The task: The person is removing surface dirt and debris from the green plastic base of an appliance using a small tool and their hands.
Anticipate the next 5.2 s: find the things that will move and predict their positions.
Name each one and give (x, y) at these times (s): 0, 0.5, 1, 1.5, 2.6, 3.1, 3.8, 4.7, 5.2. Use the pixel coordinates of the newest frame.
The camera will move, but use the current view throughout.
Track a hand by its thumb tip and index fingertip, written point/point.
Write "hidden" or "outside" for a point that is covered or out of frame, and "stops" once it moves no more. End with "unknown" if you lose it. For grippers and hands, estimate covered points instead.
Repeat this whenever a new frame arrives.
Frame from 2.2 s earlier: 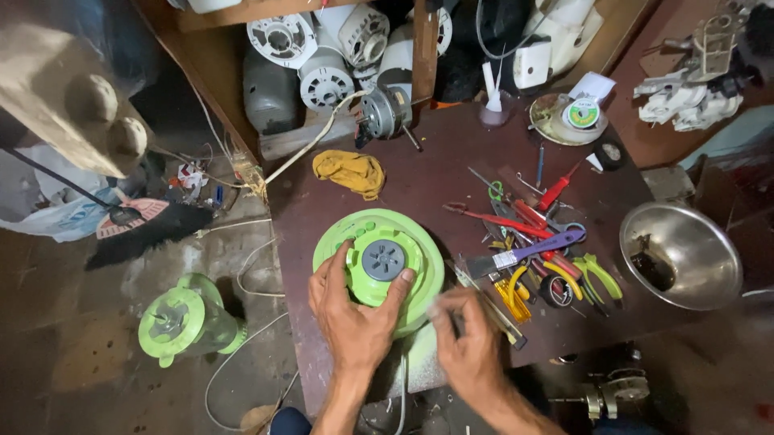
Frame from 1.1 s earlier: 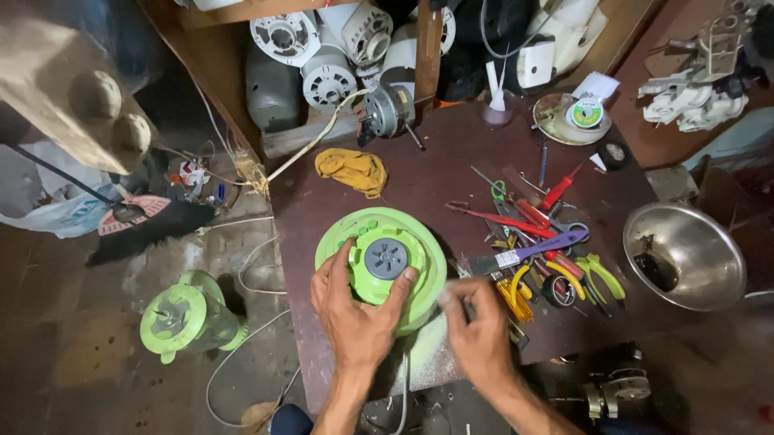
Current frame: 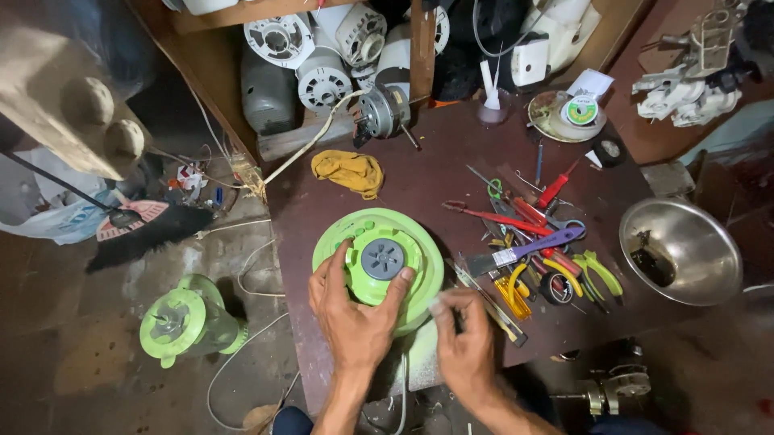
small metal scraper blade: (435, 308) (436, 304) (446, 286) (447, 287) (455, 266) (454, 266) (451, 248) (456, 254) (456, 260)
right hand: (438, 307)/(440, 301) (436, 303)/(441, 298) (447, 287)/(449, 282) (447, 291)/(451, 282) (450, 268)/(451, 263) (447, 266)/(452, 264) (441, 249)/(443, 248) (442, 256)/(448, 254) (445, 262)/(449, 262)

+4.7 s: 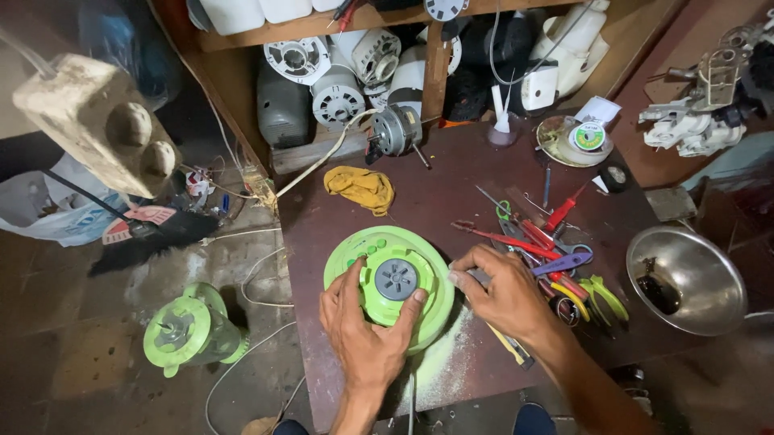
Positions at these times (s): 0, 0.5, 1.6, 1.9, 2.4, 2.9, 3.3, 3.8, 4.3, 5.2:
small metal scraper blade: (466, 275) (466, 282) (464, 275) (464, 287) (465, 290) (464, 300) (465, 300) (462, 301) (461, 305) (460, 310)
right hand: (452, 278)/(458, 276) (455, 283)/(459, 283) (454, 273)/(460, 273) (456, 287)/(460, 287) (456, 290)/(462, 288) (457, 298)/(460, 295) (460, 298)/(462, 297) (457, 299)/(462, 298) (455, 303)/(459, 302) (455, 309)/(460, 305)

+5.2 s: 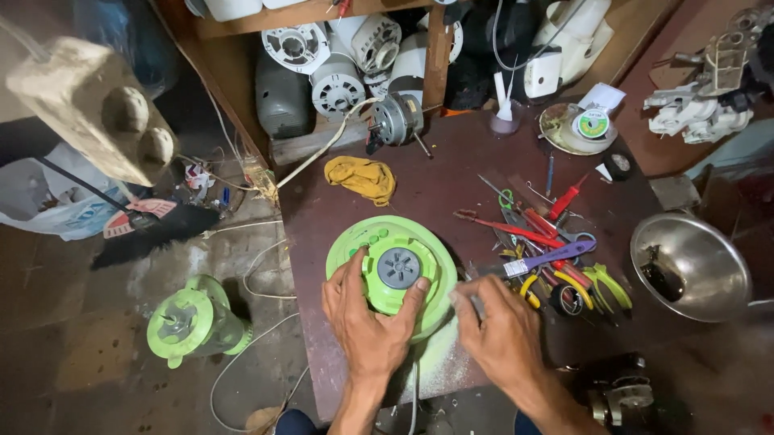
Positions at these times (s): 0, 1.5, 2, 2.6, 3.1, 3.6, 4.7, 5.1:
small metal scraper blade: (463, 298) (465, 298) (458, 307) (462, 304) (451, 316) (450, 318) (471, 281) (470, 340)
right hand: (458, 297)/(463, 294) (460, 295)/(466, 294) (455, 305)/(459, 305) (460, 302)/(463, 300) (448, 315)/(452, 313) (447, 317)/(451, 313) (477, 268)/(460, 229) (506, 328)/(444, 286)

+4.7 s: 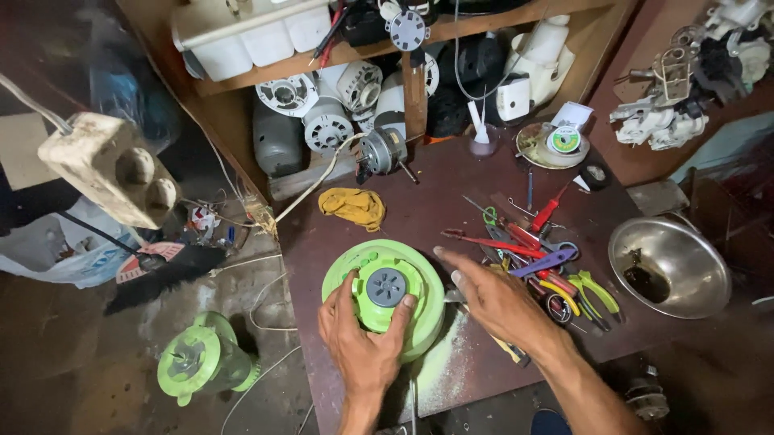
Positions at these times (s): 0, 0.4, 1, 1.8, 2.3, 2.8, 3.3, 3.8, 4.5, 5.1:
small metal scraper blade: (455, 296) (459, 353) (461, 303) (452, 273) (452, 298) (451, 304) (449, 313) (449, 314) (446, 321) (455, 302)
left hand: (409, 303)/(352, 272) (406, 304)/(351, 273) (404, 320)/(353, 273) (400, 320)/(351, 271) stops
right hand: (459, 283)/(441, 248) (492, 339)/(429, 302) (470, 309)/(460, 295) (441, 272)/(441, 269) (443, 296)/(445, 294) (443, 302)/(445, 299) (440, 311)/(444, 307) (444, 312)/(443, 310) (436, 323)/(442, 317) (450, 303)/(453, 300)

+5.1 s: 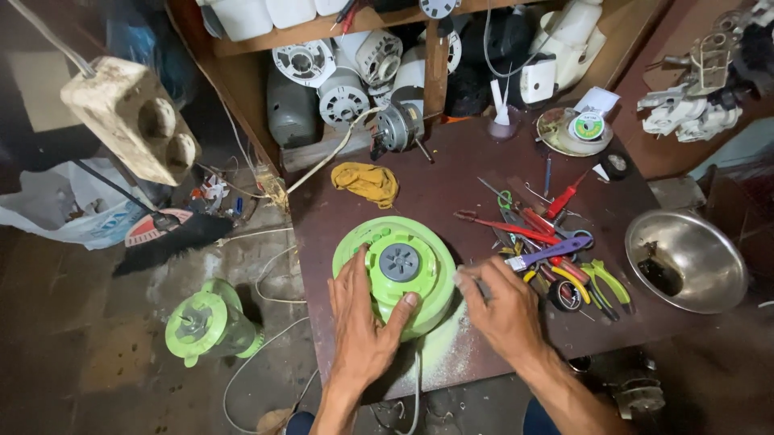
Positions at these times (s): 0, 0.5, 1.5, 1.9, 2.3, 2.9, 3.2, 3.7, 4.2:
small metal scraper blade: (466, 280) (466, 285) (463, 296) (460, 299) (465, 288) (446, 310) (415, 319) (378, 319) (385, 323)
purple-handled paintbrush: (538, 256) (538, 256) (538, 256) (538, 256) (538, 256) (538, 256) (538, 256) (538, 262) (535, 289)
left hand: (409, 295)/(364, 246) (409, 295)/(366, 246) (411, 295)/(365, 245) (413, 295)/(365, 245) (412, 294)/(366, 245) (425, 313)/(429, 311) (404, 310)/(406, 314) (356, 297)/(347, 280) (372, 296)/(383, 286)
right hand: (461, 281)/(464, 279) (463, 286)/(465, 288) (464, 294)/(462, 296) (460, 300)/(461, 299) (465, 291)/(468, 290) (454, 305)/(461, 305) (540, 237)/(555, 215) (567, 282)/(546, 236) (539, 274)/(530, 274)

